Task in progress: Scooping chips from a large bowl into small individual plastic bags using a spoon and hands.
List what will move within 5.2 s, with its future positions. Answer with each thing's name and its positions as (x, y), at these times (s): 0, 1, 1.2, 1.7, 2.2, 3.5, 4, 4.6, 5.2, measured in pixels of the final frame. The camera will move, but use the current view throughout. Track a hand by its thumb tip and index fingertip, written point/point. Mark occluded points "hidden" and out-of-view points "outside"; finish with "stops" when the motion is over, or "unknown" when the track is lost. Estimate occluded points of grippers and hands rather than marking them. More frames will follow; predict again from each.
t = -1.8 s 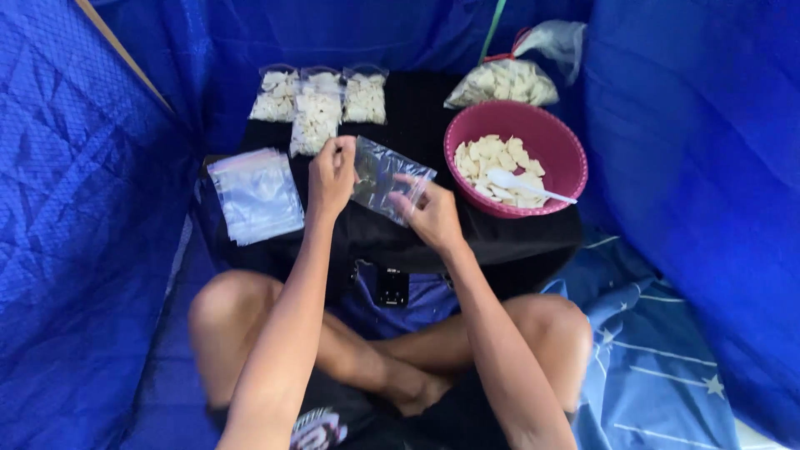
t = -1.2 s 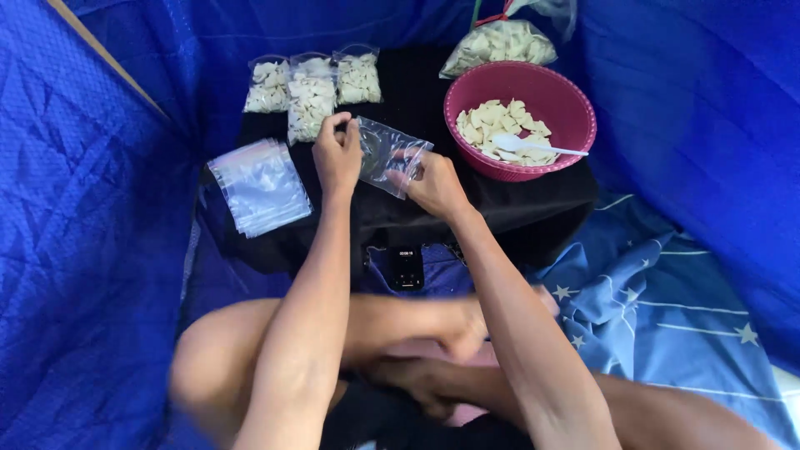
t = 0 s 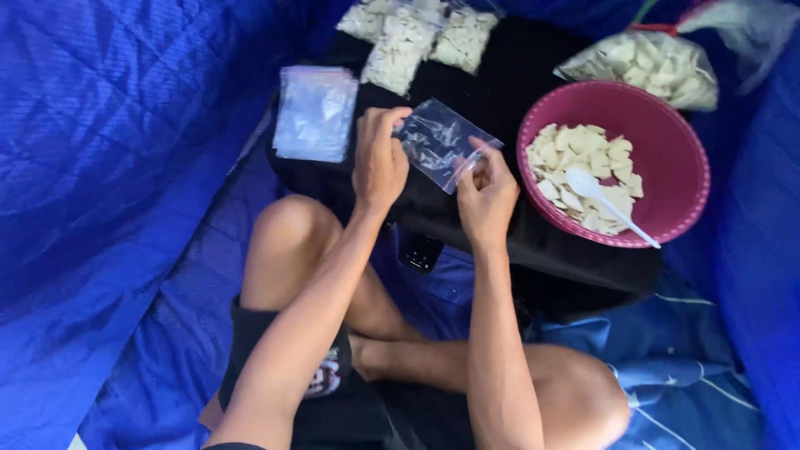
small clear zip bag: (444, 144) (484, 122) (498, 129) (521, 131) (520, 140) (517, 129) (517, 135) stops
white plastic spoon: (606, 204) (606, 204) (630, 197) (647, 158) (629, 215) (595, 172) (579, 187) (574, 179) (575, 180)
left hand: (390, 138)/(413, 111) (496, 183)/(514, 73) (514, 177)/(527, 85) (540, 179)/(540, 85) (534, 185)/(553, 125) (534, 189)/(532, 79) (533, 191)/(542, 91) (535, 192)/(544, 93) (537, 188)/(541, 87)
right hand: (459, 164)/(470, 140) (617, 158)/(603, 129) (633, 205)/(643, 202) (675, 170)/(652, 173) (641, 228)/(641, 237) (616, 184)/(617, 198) (605, 196)/(592, 199) (588, 188)/(585, 198) (598, 195)/(584, 190)

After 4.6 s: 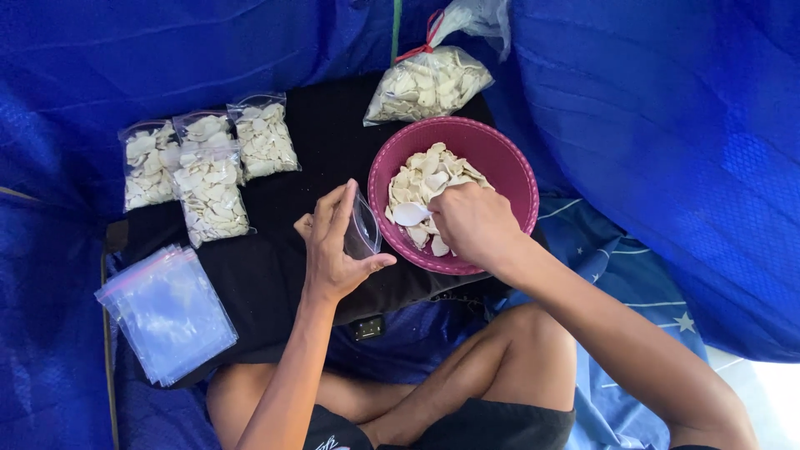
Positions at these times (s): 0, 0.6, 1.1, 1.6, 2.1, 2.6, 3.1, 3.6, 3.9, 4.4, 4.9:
small clear zip bag: (360, 228) (358, 228) (357, 227) (355, 229) (357, 227) (357, 228) (356, 230) (343, 214) (334, 209) (326, 209) (322, 196)
white plastic spoon: (425, 212) (426, 222) (402, 208) (474, 201) (461, 223) (442, 232) (384, 197) (334, 170) (341, 161) (346, 171) (375, 141)
left hand: (404, 263)/(353, 180) (403, 258)/(347, 179) (405, 255)/(341, 180) (403, 255)/(339, 181) (404, 255)/(341, 179) (402, 257)/(342, 179) (402, 250)/(336, 181) (374, 258)/(266, 187) (288, 213)/(293, 188) (277, 222)/(304, 202) (301, 218)/(277, 195)
right hand: (439, 215)/(443, 221) (450, 227)/(438, 225) (425, 215)/(418, 211) (497, 199)/(499, 207) (479, 224)/(467, 224) (466, 234)/(454, 233) (412, 201)/(414, 204) (360, 203)/(352, 211) (367, 202)/(354, 209) (360, 194)/(354, 193) (368, 186)/(357, 175)

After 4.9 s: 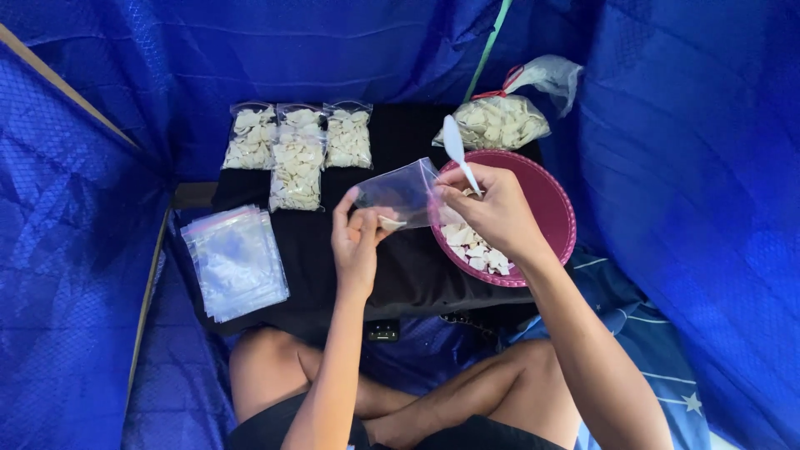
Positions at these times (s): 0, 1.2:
small clear zip bag: (398, 198) (417, 228)
white plastic spoon: (461, 159) (494, 238)
left hand: (371, 213)/(354, 191) (443, 261)/(409, 188)
right hand: (443, 196)/(436, 185) (511, 240)/(509, 242)

